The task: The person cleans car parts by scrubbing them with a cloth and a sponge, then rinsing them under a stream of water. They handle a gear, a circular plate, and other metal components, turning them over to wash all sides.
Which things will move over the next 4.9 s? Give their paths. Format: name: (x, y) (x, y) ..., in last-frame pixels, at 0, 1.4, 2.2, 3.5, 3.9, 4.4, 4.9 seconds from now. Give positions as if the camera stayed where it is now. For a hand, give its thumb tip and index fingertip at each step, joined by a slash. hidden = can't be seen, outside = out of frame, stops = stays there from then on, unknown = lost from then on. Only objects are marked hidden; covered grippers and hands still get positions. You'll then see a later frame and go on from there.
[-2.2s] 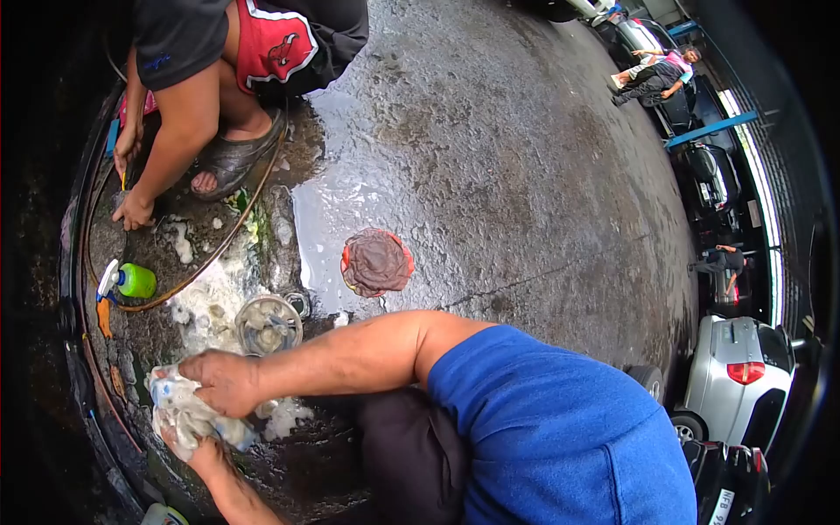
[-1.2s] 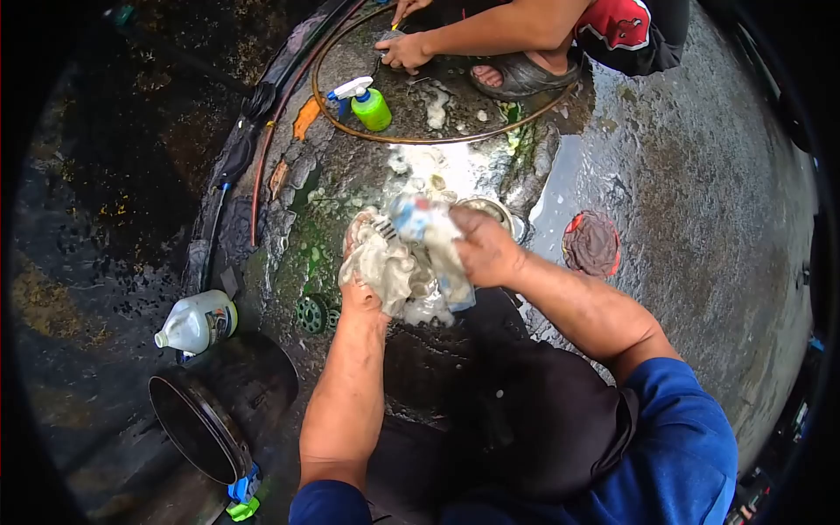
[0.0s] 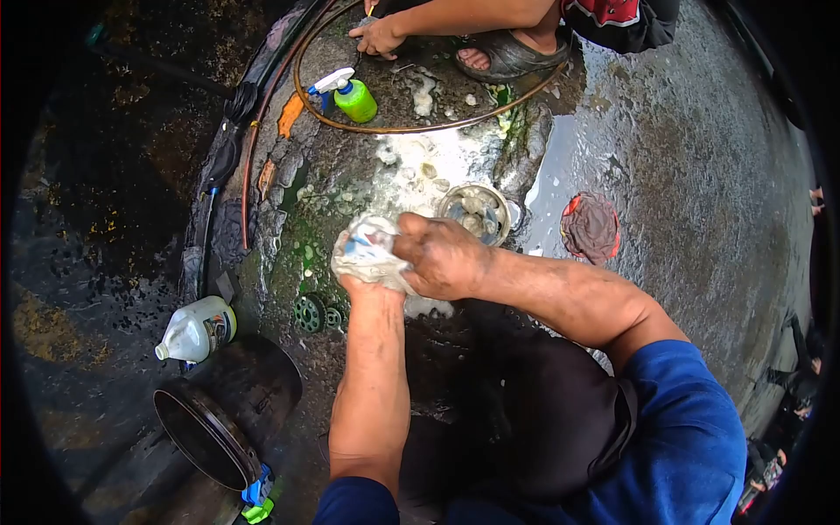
blue soapy sponge cloth: (383, 244) (404, 229) (421, 258) (429, 259) (425, 264) (425, 282) (439, 236)
small toothed metal gear: (364, 252) hidden (381, 247) (387, 245) (379, 251) (387, 244) (396, 237)
left hand: (351, 229)/(370, 217) (386, 216)/(414, 202) (369, 227)/(383, 210) (364, 227)/(384, 210) (359, 233)/(384, 217) (374, 230)/(388, 211) (365, 220)/(383, 214)
right hand: (406, 271)/(393, 250) (448, 253)/(420, 230) (404, 240)/(393, 219) (411, 237)/(403, 217) (410, 250)/(399, 229) (403, 274)/(391, 251) (428, 209)/(410, 200)

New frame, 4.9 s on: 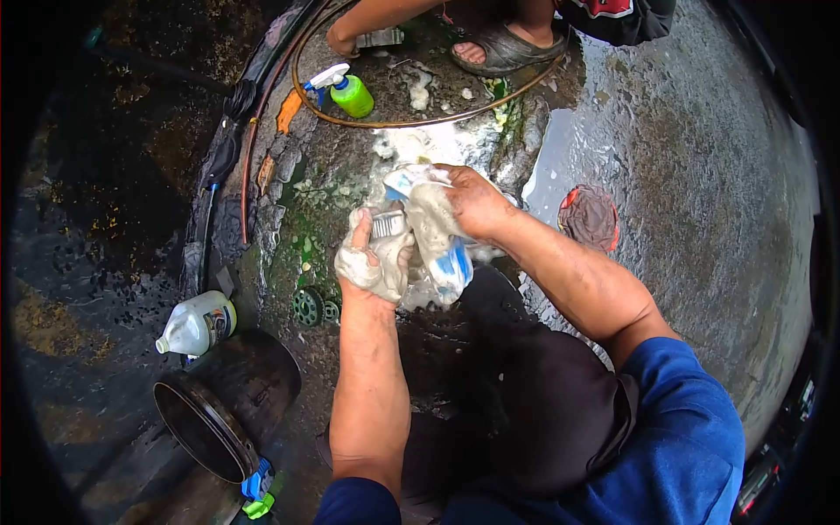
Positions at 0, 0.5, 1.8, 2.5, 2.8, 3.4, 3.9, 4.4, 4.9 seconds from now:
blue soapy sponge cloth: (430, 226) (411, 249) (410, 232) (408, 253) (410, 242) (410, 246) (415, 231) (415, 233) (413, 244)
small toothed metal gear: (387, 227) (374, 248) hidden (378, 245) (370, 239) (365, 246) stops
left hand: (356, 211)/(374, 205) (342, 228)/(376, 207) (409, 232)/(399, 206) (376, 226)/(376, 212) (396, 227)/(387, 206) (391, 215)/(395, 203) (410, 226)/(399, 207) (415, 219)/(403, 194) (401, 222)/(393, 205)
right hand: (419, 200)/(402, 191) (424, 244)/(405, 218) (405, 230)/(389, 210) (414, 249)/(397, 224) (415, 235)/(392, 214) (413, 232)/(394, 207) (414, 231)/(394, 214) (410, 228)/(388, 213) (414, 242)/(396, 219)

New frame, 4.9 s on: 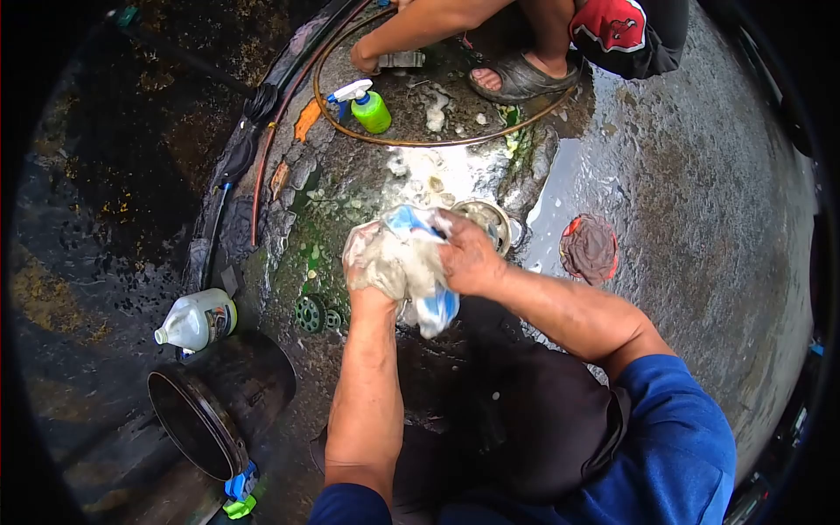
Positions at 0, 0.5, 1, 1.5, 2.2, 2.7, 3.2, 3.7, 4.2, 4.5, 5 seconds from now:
blue soapy sponge cloth: (423, 260) (429, 267) (421, 222) (444, 294) (492, 239) (494, 233) (482, 251) (355, 228) (416, 270) (393, 261) (427, 278)
small toothed metal gear: (385, 253) (366, 258) (373, 262) (385, 274) (413, 265) (406, 271) (406, 271) (406, 271) hidden hidden hidden
round perforated metal gear plate: (310, 314) (310, 314) (310, 314) (310, 314) (310, 314) (304, 308) (299, 304) (350, 250) (370, 247) (380, 255) (375, 248)
left hand: (414, 239)/(406, 222) (374, 235)/(362, 224) (386, 235)/(397, 233) (415, 266)/(415, 249) (441, 282)/(437, 278) (335, 289)/(304, 288) (316, 297)/(295, 297) (313, 238)/(342, 214) (336, 240)/(375, 222) (351, 239)/(388, 222) (339, 240)/(376, 225)
right hand: (424, 258)/(408, 236) (430, 257)/(417, 232) (427, 260)/(415, 253) (425, 280)/(416, 273) (479, 213)/(472, 213) (489, 197)/(469, 207) (480, 221)/(473, 231) (366, 222)/(365, 211) (405, 266)/(399, 251) (402, 265)/(387, 253) (419, 264)/(406, 249)

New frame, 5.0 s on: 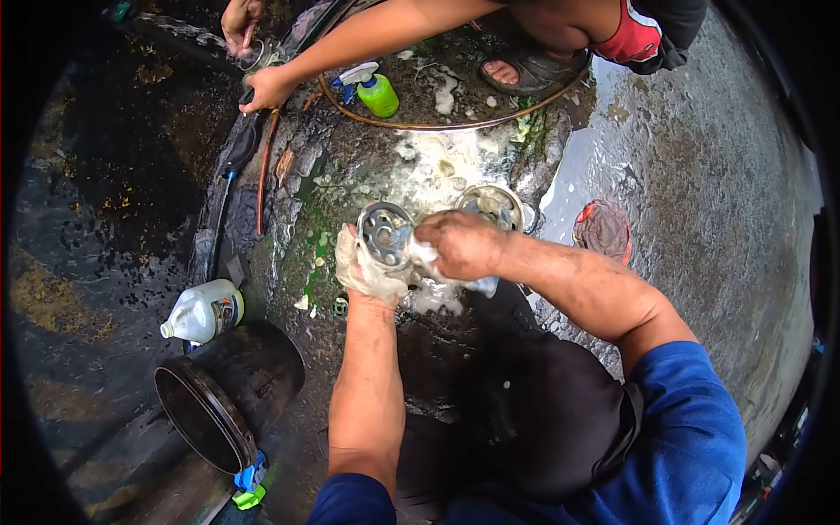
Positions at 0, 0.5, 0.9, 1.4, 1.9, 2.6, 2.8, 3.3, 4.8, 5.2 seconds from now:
blue soapy sponge cloth: (440, 265) (429, 222) (439, 224) (393, 238) (393, 237) (430, 243) (406, 233) (404, 250) (409, 188) (393, 231)
round perforated metal gear plate: (386, 235) (386, 232) (383, 230) (363, 275) (347, 292) (311, 278) (331, 303) (347, 309) (357, 249) (345, 269)
left hand: (348, 227)/(386, 211) (358, 220)/(393, 202) (378, 208)/(393, 197) (412, 240)/(403, 221) (408, 250)/(395, 230) (384, 242)/(366, 215) (418, 260)/(404, 219) (425, 275)/(412, 231) (352, 226)/(376, 203) (354, 228)/(377, 207)
right hand: (432, 251)/(418, 236) (418, 218)/(415, 194) (423, 237)/(413, 185) (420, 234)/(401, 207) (409, 252)/(385, 232) (419, 233)/(407, 203) (430, 242)/(401, 223) (436, 249)/(403, 221) (409, 201)/(411, 164) (407, 250)/(405, 228)

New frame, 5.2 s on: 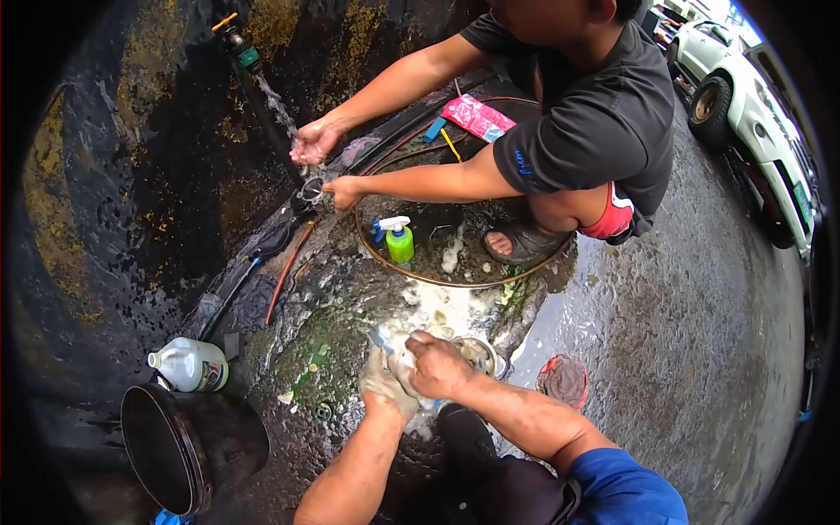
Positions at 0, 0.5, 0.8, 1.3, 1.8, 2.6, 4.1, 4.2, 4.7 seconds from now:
blue soapy sponge cloth: (402, 357) (399, 371) (407, 355) (395, 366) (403, 357) (410, 359) (431, 353) stops
round perforated metal gear plate: (394, 367) (380, 373) (385, 371) (384, 363) (402, 375) (400, 373) (412, 381) stops
left hand: (371, 347)/(393, 336) (366, 355)/(383, 343) (355, 352)/(377, 342) (361, 347)/(383, 338) (377, 351)/(402, 342) (373, 349)/(396, 342) (409, 380)/(405, 356) (416, 381)/(411, 359) (418, 381)/(416, 362)
right hand: (409, 373)/(411, 356) (407, 378)/(405, 363) (417, 365)/(420, 352) (412, 378)/(408, 359) (408, 366)/(408, 352) (418, 353)/(417, 336) (437, 365)/(424, 351) (436, 373)/(421, 354) (440, 375)/(424, 358)

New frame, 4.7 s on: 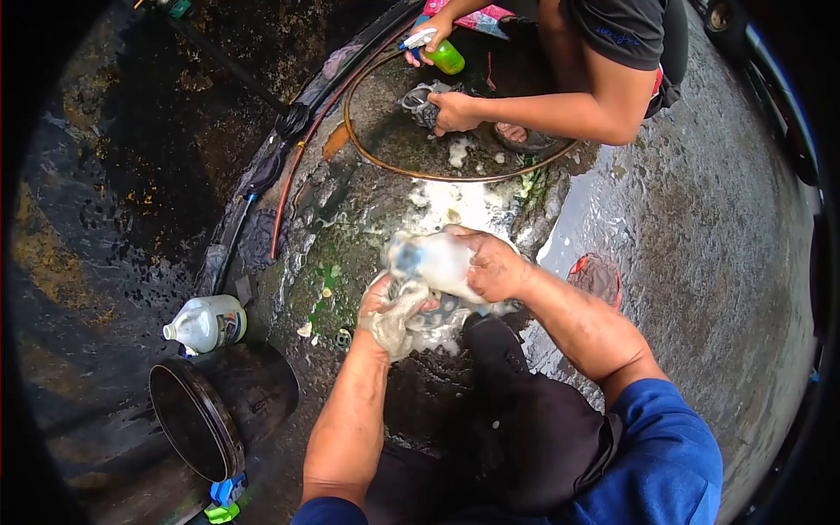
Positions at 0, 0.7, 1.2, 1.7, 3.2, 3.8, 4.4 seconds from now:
blue soapy sponge cloth: (433, 262) (421, 265) (441, 262) (443, 267) (417, 273) (450, 255) (433, 249)
round perforated metal gear plate: (423, 302) (419, 302) (406, 295) (407, 288) (420, 301) (419, 296) (415, 288)
left hand: (427, 296)/(422, 273) (430, 285)/(418, 256) (404, 286)/(393, 248) (407, 277)/(393, 248) (415, 287)/(419, 261) (401, 274)/(416, 257) (377, 266)/(406, 258)
right hand: (451, 286)/(430, 267) (449, 286)/(425, 266) (448, 278)/(430, 252) (436, 276)/(428, 252) (443, 276)/(417, 252) (449, 266)/(437, 241) (440, 277)/(419, 241)

